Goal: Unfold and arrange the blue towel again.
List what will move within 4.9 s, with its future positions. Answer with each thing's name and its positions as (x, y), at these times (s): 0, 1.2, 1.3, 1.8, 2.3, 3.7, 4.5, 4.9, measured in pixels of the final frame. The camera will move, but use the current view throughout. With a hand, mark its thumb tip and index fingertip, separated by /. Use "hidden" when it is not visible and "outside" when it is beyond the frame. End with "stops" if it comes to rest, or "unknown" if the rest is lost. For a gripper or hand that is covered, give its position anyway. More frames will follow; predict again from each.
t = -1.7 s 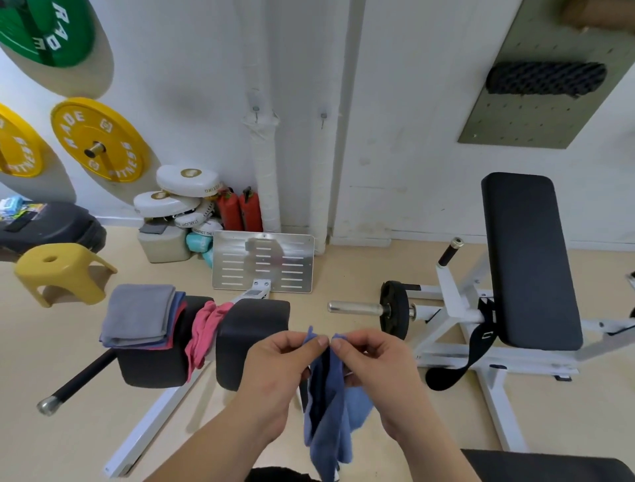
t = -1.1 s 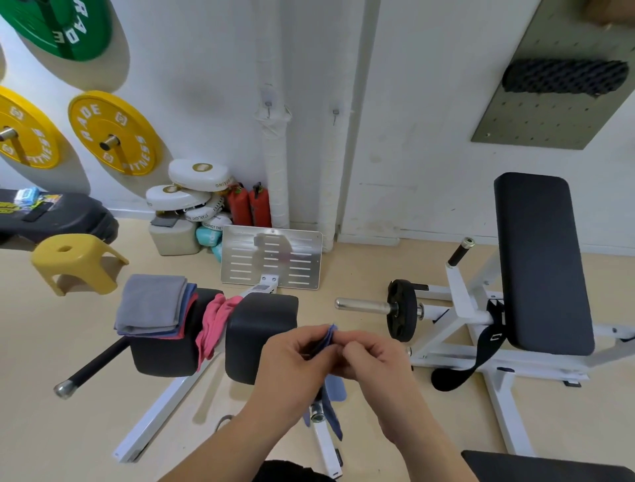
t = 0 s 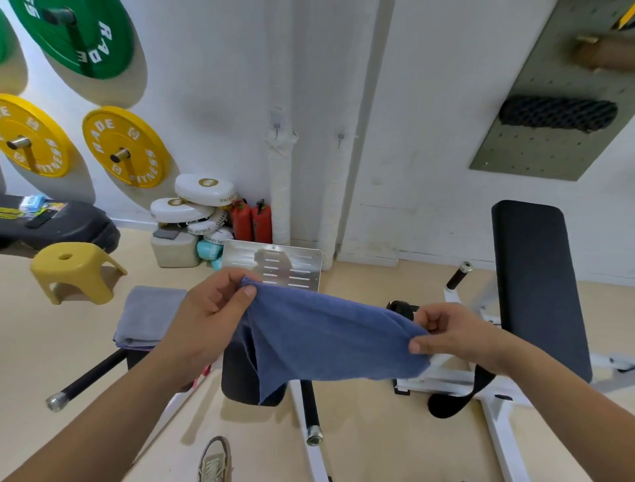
blue towel: (322, 336) (290, 302) (287, 290) (221, 244) (154, 221) (145, 210) (211, 264) (159, 270)
left hand: (247, 283)/(261, 282) (194, 248)/(208, 246) (166, 234)/(181, 227) (116, 208)/(129, 208) (81, 166)/(91, 172) (146, 173)/(157, 161) (155, 243)/(154, 268) (158, 249)/(160, 251)
right hand: (409, 351)/(421, 344) (402, 286)/(402, 282) (400, 240)/(405, 233) (304, 205)/(297, 211) (225, 162)/(226, 171) (144, 166)/(164, 179) (252, 220)/(256, 238) (158, 244)/(156, 253)

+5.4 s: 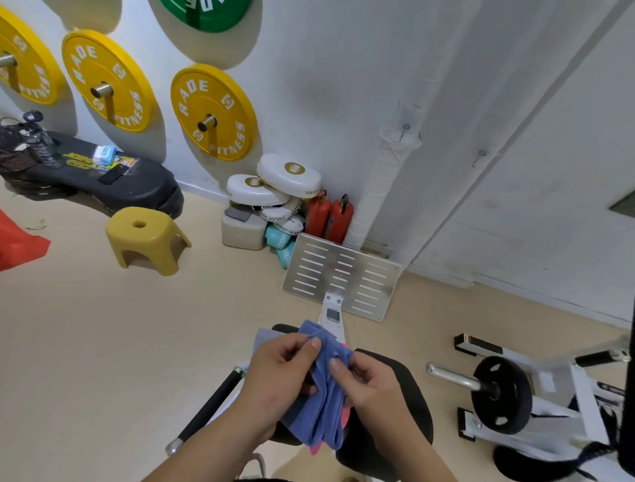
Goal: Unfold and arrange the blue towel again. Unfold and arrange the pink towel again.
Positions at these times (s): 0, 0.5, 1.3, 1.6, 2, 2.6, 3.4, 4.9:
blue towel: (319, 390) (312, 391) (286, 354) (278, 364) (285, 364) (277, 369) stops
pink towel: (343, 417) (343, 417) (343, 417) (343, 417) (343, 417) (332, 382) (417, 439) outside
left hand: (315, 340)/(326, 354) (315, 354)/(335, 356) (258, 346)/(265, 331) (251, 353)/(253, 332) (266, 414)/(284, 375) (294, 382)/(301, 376) (395, 416)/(407, 372) outside
right hand: (331, 362)/(327, 369) (318, 365)/(320, 357) (310, 342)/(308, 333) (293, 363)/(309, 334) (298, 376)/(308, 356) (334, 382)/(339, 389) (456, 460)/(439, 424) outside

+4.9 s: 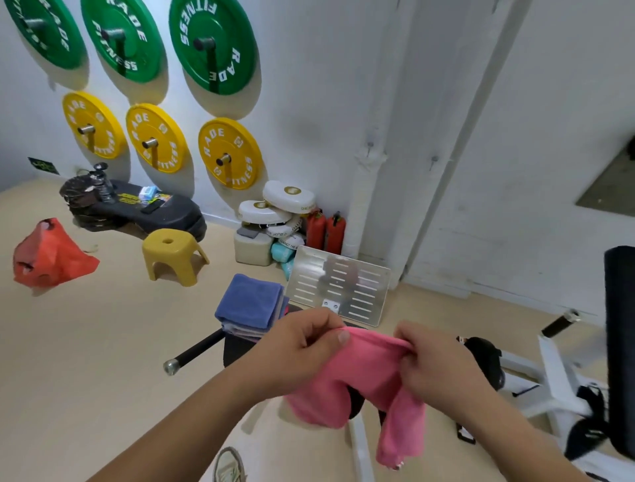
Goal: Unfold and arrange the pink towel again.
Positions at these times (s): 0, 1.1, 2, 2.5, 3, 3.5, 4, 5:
pink towel: (362, 378) (388, 419) (363, 402) (396, 428) (383, 384) (400, 379) (386, 393) (389, 436)
left hand: (345, 331)/(348, 341) (334, 329)/(330, 347) (355, 370)/(344, 373) (408, 387)/(409, 355) (325, 293)/(326, 290) (316, 294)/(319, 296) (319, 310)/(323, 316) (343, 361)/(345, 366)
right hand: (411, 362)/(403, 358) (505, 377)/(501, 385) (402, 368)/(401, 379) (397, 373)/(387, 374) (467, 426)/(461, 428) (453, 401)/(467, 393) (488, 394)/(485, 403) (421, 410)/(430, 416)

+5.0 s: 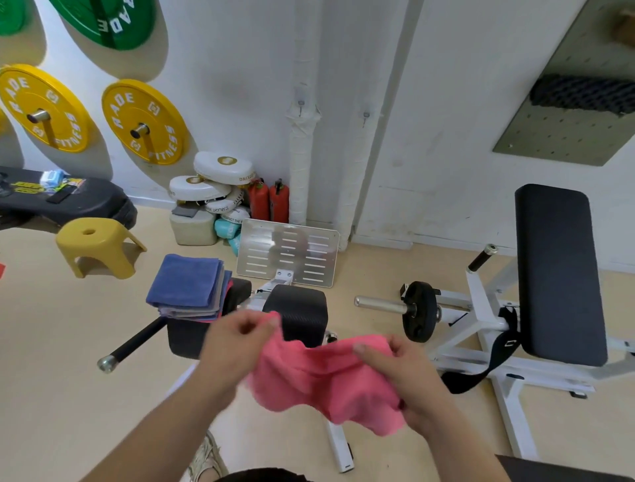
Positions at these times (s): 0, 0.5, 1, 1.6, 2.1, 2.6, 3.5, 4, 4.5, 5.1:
pink towel: (325, 380) (315, 400) (336, 407) (336, 420) (360, 405) (335, 367) (36, 367) outside outside outside
left hand: (276, 321)/(279, 325) (312, 341)/(327, 332) (325, 359)/(347, 354) (328, 393)/(336, 380) (286, 407)/(302, 412) (253, 375)/(249, 378) outside outside outside outside
right hand: (353, 351)/(363, 354) (340, 383)/(324, 347) (343, 362)/(348, 353) (343, 375)/(334, 383) (422, 324)/(417, 335) (405, 299)/(398, 307) (178, 258)/(166, 264) (70, 305)/(60, 316) outside outside

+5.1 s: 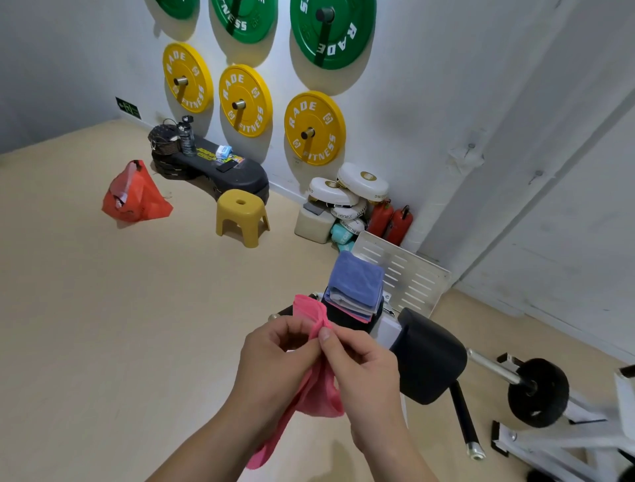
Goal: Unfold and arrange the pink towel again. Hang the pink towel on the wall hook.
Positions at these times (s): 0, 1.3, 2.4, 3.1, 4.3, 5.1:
pink towel: (313, 383) (344, 367) (288, 345) (186, 265) (330, 71) outside
left hand: (324, 340)/(329, 336) (309, 312)/(304, 329) (250, 346)/(266, 333) (162, 252)/(164, 242) (328, 61)/(333, 57) outside
right hand: (322, 337)/(318, 329) (377, 285)/(360, 290) (323, 330)/(306, 326) (198, 246)/(210, 246) (346, 64)/(348, 72) outside

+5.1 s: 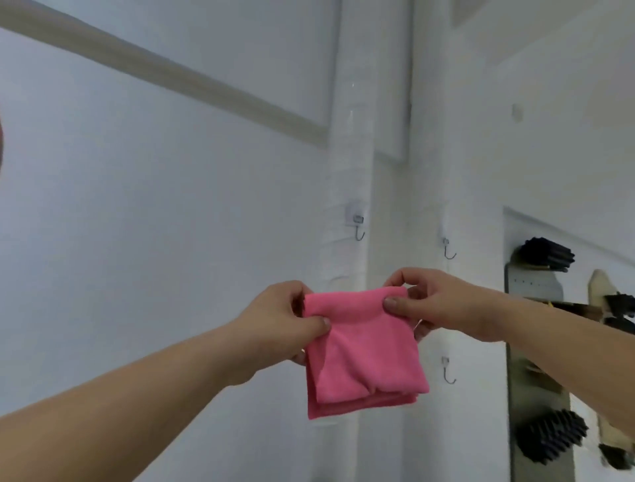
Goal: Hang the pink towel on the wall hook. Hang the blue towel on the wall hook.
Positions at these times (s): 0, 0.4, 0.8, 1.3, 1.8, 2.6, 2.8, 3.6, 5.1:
pink towel: (362, 350) (374, 246) (360, 233) (366, 248) (367, 245) (369, 252) (367, 253) (370, 247) hidden
left hand: (320, 321)/(318, 317) (330, 221)/(351, 215) (332, 219)/(344, 220) (364, 211)/(342, 237) (363, 239)/(357, 229) (362, 240)/(370, 232) (358, 242)/(368, 226) (362, 230)/(360, 221) unknown
right hand: (386, 304)/(386, 302) (401, 226)/(398, 221) (383, 226)/(383, 224) (372, 229)/(379, 244) (368, 228)/(365, 228) (377, 235)/(365, 239) (373, 239)/(364, 234) (377, 222)/(373, 215) unknown

